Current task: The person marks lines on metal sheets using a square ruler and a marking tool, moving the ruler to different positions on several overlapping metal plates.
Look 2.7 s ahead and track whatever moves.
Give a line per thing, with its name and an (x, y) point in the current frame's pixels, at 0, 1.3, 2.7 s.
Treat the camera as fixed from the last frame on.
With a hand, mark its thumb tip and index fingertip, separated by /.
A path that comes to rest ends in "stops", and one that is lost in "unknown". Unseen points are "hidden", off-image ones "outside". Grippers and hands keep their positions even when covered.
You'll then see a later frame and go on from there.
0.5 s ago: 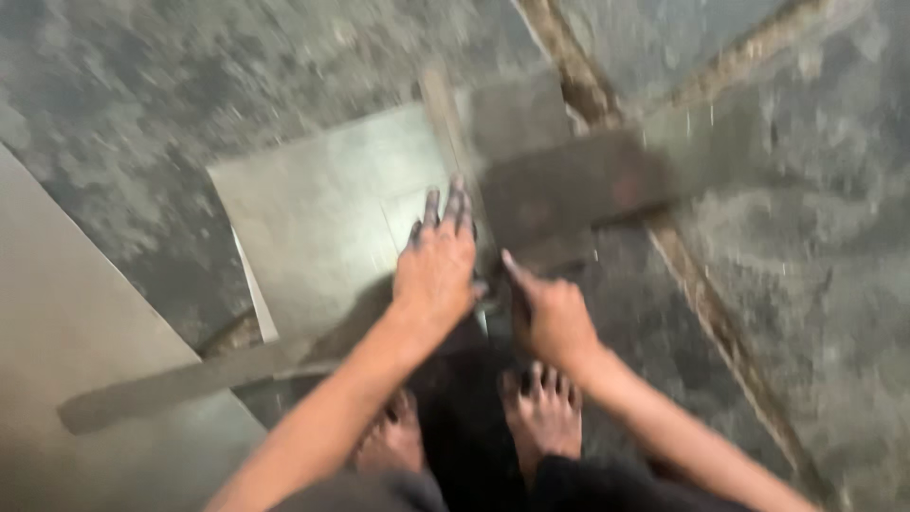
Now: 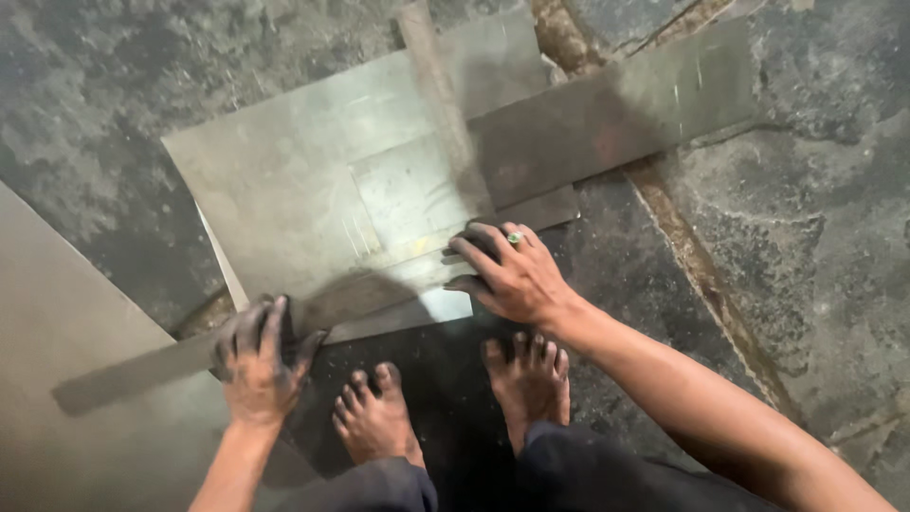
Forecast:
yellow marking tool: (515, 240) (525, 247) (533, 241)
left hand: (320, 332)/(281, 297) (322, 328)/(280, 294) (383, 282)/(357, 243)
right hand: (458, 286)/(452, 241) (462, 285)/(461, 235) (533, 233)/(523, 223)

